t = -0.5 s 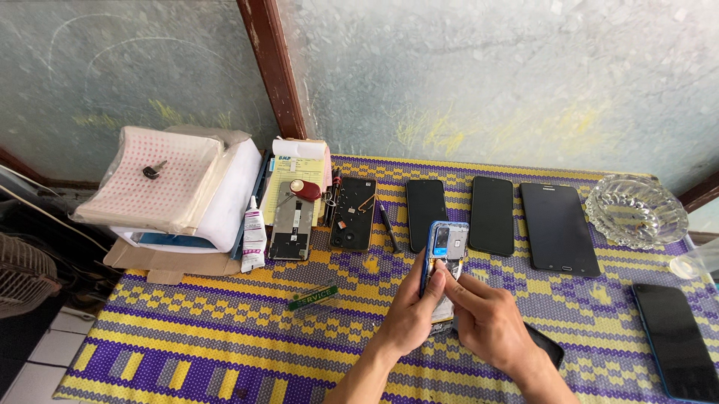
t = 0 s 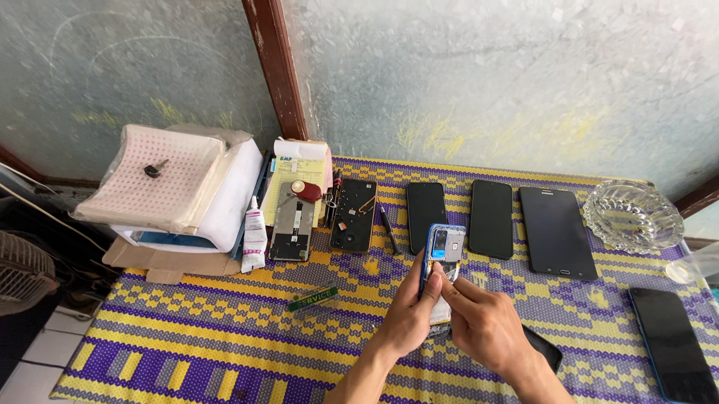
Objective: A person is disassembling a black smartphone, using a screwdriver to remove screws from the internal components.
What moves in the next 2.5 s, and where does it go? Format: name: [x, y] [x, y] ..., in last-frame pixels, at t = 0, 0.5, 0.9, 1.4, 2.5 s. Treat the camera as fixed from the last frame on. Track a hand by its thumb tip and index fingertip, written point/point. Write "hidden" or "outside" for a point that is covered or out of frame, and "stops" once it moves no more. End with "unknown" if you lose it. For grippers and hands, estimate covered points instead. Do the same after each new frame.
left hand: [438, 277]/[446, 245] [439, 278]/[444, 242] [443, 281]/[447, 244] [449, 288]/[442, 260] [440, 277]/[457, 266]
right hand: [457, 299]/[434, 272] [455, 298]/[434, 271] [463, 302]/[435, 279] [466, 300]/[449, 265] [461, 304]/[437, 272]

